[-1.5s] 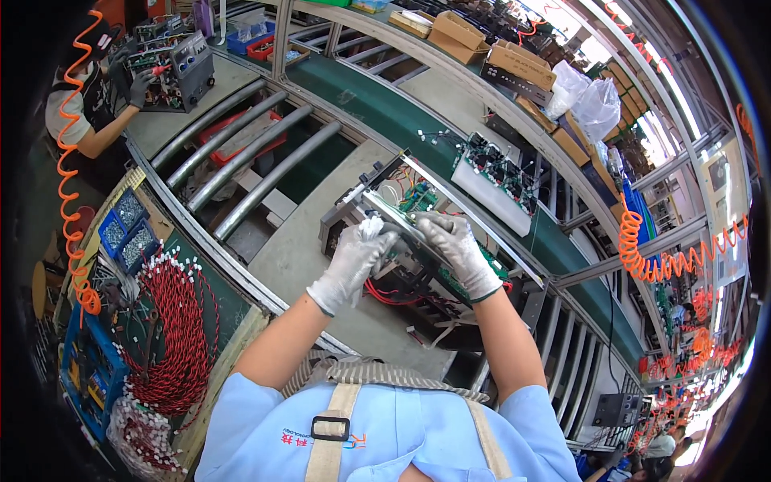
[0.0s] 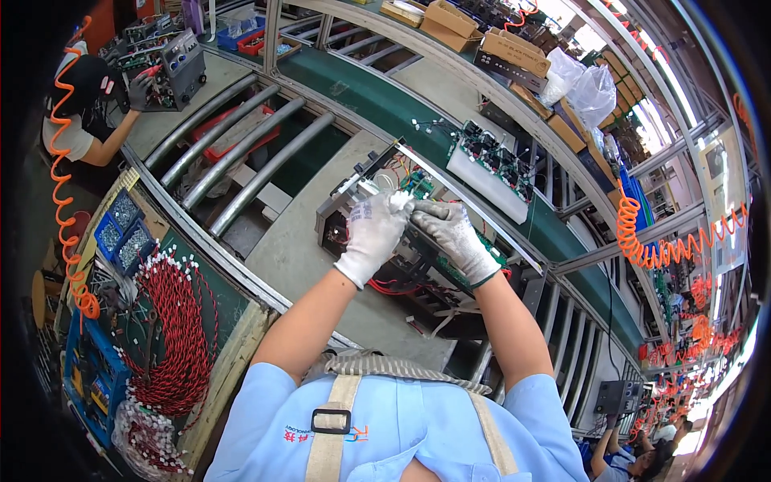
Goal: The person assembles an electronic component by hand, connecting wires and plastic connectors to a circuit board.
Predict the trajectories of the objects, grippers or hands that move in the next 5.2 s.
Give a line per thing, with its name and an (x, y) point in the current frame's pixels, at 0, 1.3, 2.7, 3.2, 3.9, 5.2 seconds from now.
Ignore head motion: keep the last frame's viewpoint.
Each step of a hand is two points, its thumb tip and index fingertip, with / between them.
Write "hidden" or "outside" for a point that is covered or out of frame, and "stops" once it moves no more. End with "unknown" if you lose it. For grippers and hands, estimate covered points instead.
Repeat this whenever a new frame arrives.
bundle of white cable ties: (400, 201) (415, 336) (408, 297) (390, 272) (392, 270) (398, 250)
white cable tie: hidden (437, 317) (427, 294) (414, 281) hidden hidden
left hand: (409, 205)/(396, 198) (423, 352)/(429, 351) (428, 285)/(438, 289) (404, 244)/(415, 245) (417, 249)/(425, 251) (417, 262)/(415, 259)
right hand: (415, 218)/(408, 207) (449, 338)/(448, 324) (478, 276)/(475, 272) (470, 306)/(483, 284) (436, 280)/(432, 237) (433, 265)/(431, 233)

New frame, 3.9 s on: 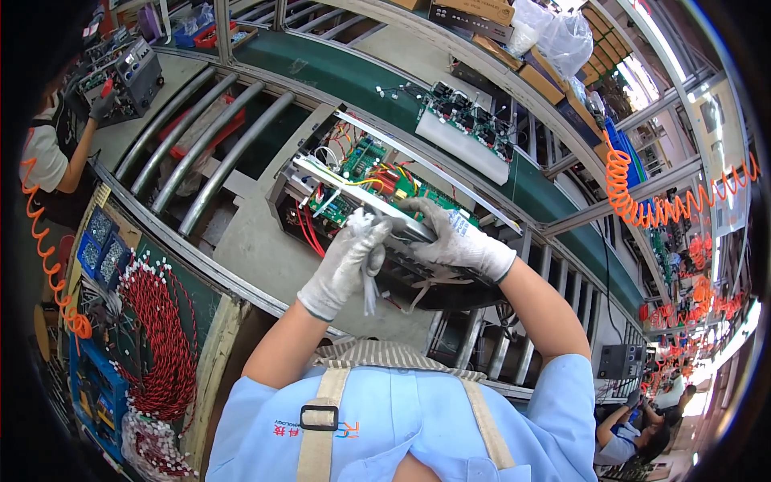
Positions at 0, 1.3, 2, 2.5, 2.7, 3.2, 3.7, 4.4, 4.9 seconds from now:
bundle of white cable ties: (364, 247) (372, 225) (365, 225) (387, 205) (372, 216) (366, 228) (344, 236) (354, 319) (364, 342)
white cable tie: hidden hidden (401, 210) (402, 201) (397, 204) (386, 213) (374, 222) (344, 230) (344, 230)
left hand: (387, 222)/(397, 223) (393, 235)/(391, 232) (391, 225)/(393, 232) (400, 211)/(388, 199) (397, 212)/(396, 205) (384, 225)/(388, 213) (370, 236)/(371, 240) (359, 322)/(360, 311) (369, 342)/(374, 329)
right hand: (413, 252)/(406, 207) (409, 237)/(405, 203) (412, 238)/(403, 202) (408, 239)/(397, 204) (407, 239)/(396, 204) (403, 234)/(394, 201) (389, 229)/(380, 192) (374, 208)/(393, 161) (429, 328)/(424, 318)

